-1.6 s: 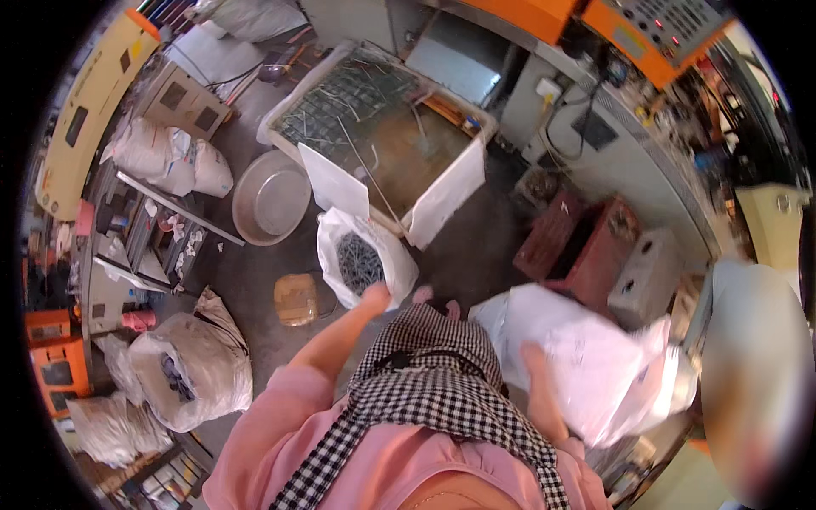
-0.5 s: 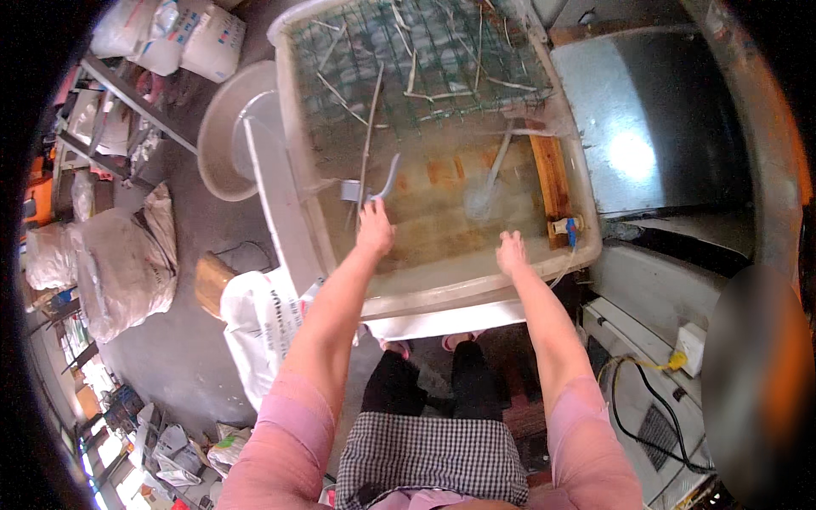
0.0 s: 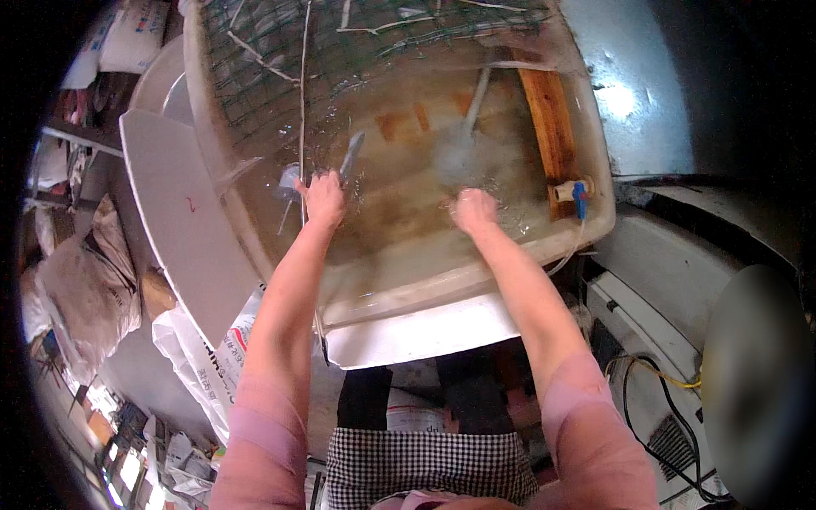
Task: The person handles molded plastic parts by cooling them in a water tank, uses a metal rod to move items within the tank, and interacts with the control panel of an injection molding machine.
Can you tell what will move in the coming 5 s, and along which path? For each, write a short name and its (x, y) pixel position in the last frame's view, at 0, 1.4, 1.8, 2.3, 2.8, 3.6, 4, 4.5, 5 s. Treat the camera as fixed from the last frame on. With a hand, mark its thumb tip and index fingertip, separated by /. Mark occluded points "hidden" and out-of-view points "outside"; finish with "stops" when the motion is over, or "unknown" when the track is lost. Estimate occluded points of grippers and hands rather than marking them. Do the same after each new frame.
gray plastic ring with handle and spout: (310, 178) (377, 198) (375, 227) (385, 213) (383, 197) (362, 180) (364, 146) hidden hidden
thin gray plastic sprue: hidden hidden hidden hidden hidden hidden hidden (464, 163) (411, 204)
left hand: (340, 183)/(335, 181) (367, 215)/(365, 197) (381, 214)/(375, 212) (388, 245)/(382, 224) (403, 232)/(395, 202) (370, 208)/(371, 209) (371, 166)/(374, 167) (395, 66)/(399, 79) (399, 203)/(401, 200)
right hand: (451, 205)/(465, 204) (407, 200)/(397, 176) (397, 214)/(394, 196) (403, 212)/(403, 209) (400, 201)/(411, 185) (409, 172)/(420, 153) (447, 185)/(449, 183) (478, 185)/(482, 182) (422, 214)/(421, 200)

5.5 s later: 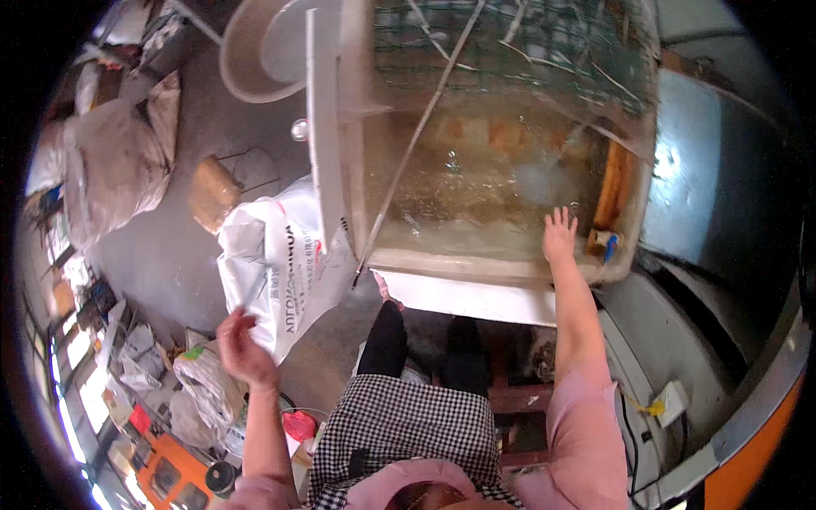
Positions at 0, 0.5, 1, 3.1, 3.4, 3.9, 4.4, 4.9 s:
gray plastic ring with handle and spout: hidden hidden (599, 178) (513, 196) (510, 196) (513, 198) (505, 198) (500, 202)
thin gray plastic sprue: hidden hidden hidden hidden hidden (506, 230) (480, 206) (432, 201)
left hand: (246, 322)/(243, 310) (254, 292)/(255, 283) (403, 293)/(396, 268) (507, 231)/(518, 211) (505, 235)/(513, 216) (508, 250)/(514, 225) (505, 221)/(504, 209) (455, 239)/(457, 230)
right hand: (550, 231)/(548, 216) (558, 227)/(557, 209) (601, 202)/(602, 180) (531, 210)/(526, 198) (526, 213)/(532, 201) (520, 219)/(540, 201) (511, 215)/(534, 201) (518, 212)/(524, 202)

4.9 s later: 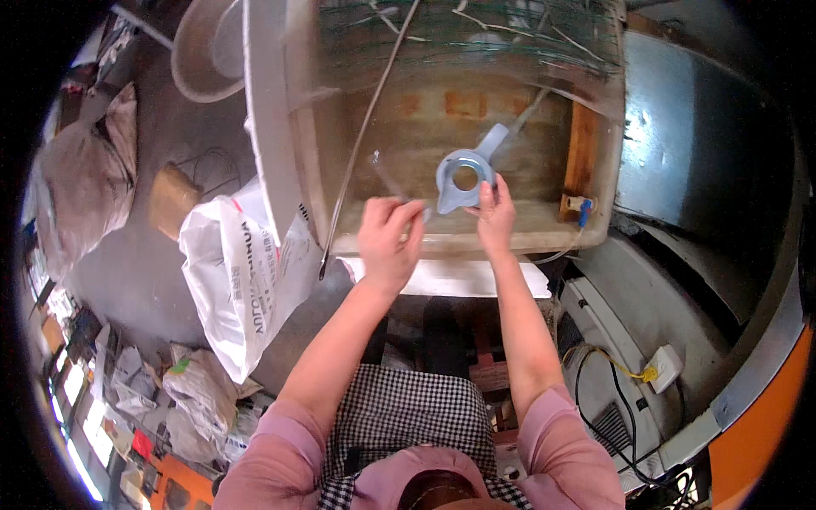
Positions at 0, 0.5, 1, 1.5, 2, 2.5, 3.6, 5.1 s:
gray plastic ring with handle and spout: (465, 176) (449, 190) (431, 200) (463, 186) (438, 113) hidden hidden hidden
long metal rod: (358, 138) (358, 138) (358, 138) (358, 138) (358, 138) (369, 115) (392, 141) (448, 146)
thin gray plastic sprue: (389, 180) (186, 276) hidden hidden hidden hidden hidden hidden
left hand: (418, 218)/(418, 208) (203, 294)/(195, 283) (410, 206)/(400, 194) (204, 168)/(199, 168) (230, 240)/(226, 244) (339, 251)/(327, 233) (310, 312)/(307, 316) (375, 240)/(365, 244)
right hand: (486, 184)/(492, 173) (474, 199)/(475, 183) (453, 212)/(461, 184) (477, 190)/(480, 180) (448, 107)/(464, 109) (456, 68)/(467, 65) (485, 181)/(489, 178) (493, 194)/(492, 181)

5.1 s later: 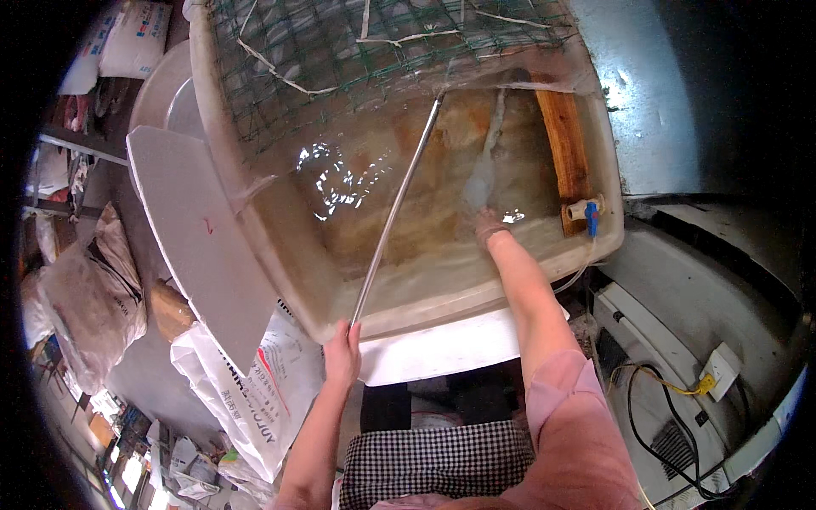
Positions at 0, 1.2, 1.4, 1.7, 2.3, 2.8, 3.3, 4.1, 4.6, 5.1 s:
long metal rod: (396, 204) (392, 155) (382, 183) (362, 210) (350, 237) (332, 200) (290, 275) (289, 260) (291, 211) (272, 237)
left hand: (356, 329)/(349, 336) (374, 259)/(369, 271) (361, 299)/(356, 308) (341, 349)/(337, 356) (334, 374)/(330, 379) (328, 319)/(326, 326) (323, 414)/(324, 422) (320, 395)/(319, 398) (313, 334)/(315, 341) (308, 337)/(311, 343)
right hand: (479, 228)/(474, 213) (475, 230)/(476, 207) (468, 232)/(469, 204) (465, 227)/(466, 200) (473, 235)/(467, 209) (461, 233)/(463, 203) (459, 242)/(455, 213) (460, 240)/(457, 213) stops

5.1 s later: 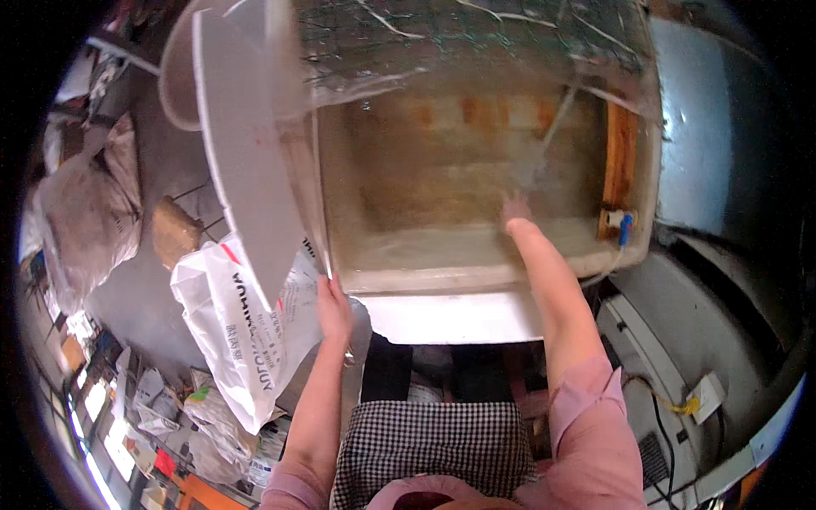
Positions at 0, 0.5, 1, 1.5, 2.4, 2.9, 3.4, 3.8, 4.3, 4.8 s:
long metal rod: (318, 166) (343, 159) (360, 158) (359, 163) stops
right hand: (502, 216)/(503, 191) (512, 187)/(537, 166) (497, 190)/(494, 180) (515, 161)/(526, 160) (519, 159)/(530, 163) (516, 169)/(528, 164) (524, 174)/(539, 162) (508, 200)/(494, 184) (533, 193)/(518, 180) (506, 189)/(506, 168)

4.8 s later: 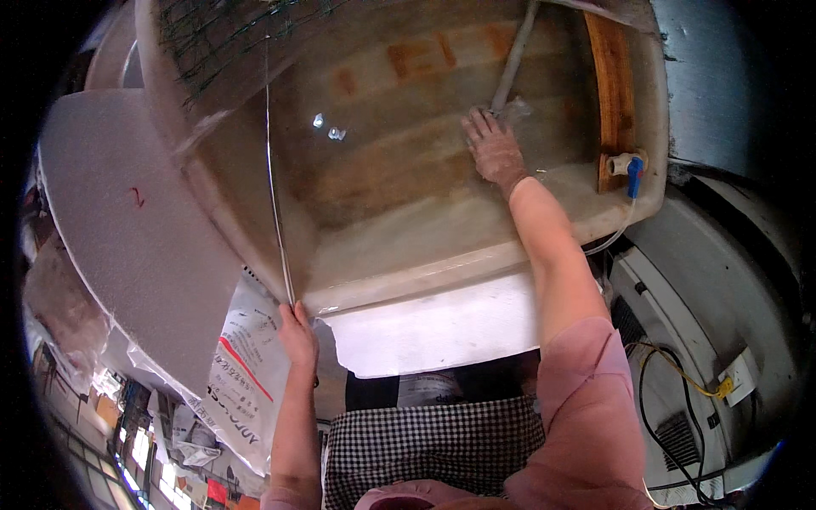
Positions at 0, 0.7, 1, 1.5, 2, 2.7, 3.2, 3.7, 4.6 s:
long metal rod: (270, 172) (265, 175) (256, 194) (248, 243) (261, 236) stops
left hand: (298, 304)/(294, 311) (299, 304)/(295, 310) (305, 321)/(297, 315) (304, 349)/(293, 342) (304, 343)/(281, 326) unknown
right hand: (472, 145)/(467, 120) (492, 156)/(491, 120) (519, 190)/(523, 155) (547, 218)/(560, 195) (476, 256)/(492, 235) unknown

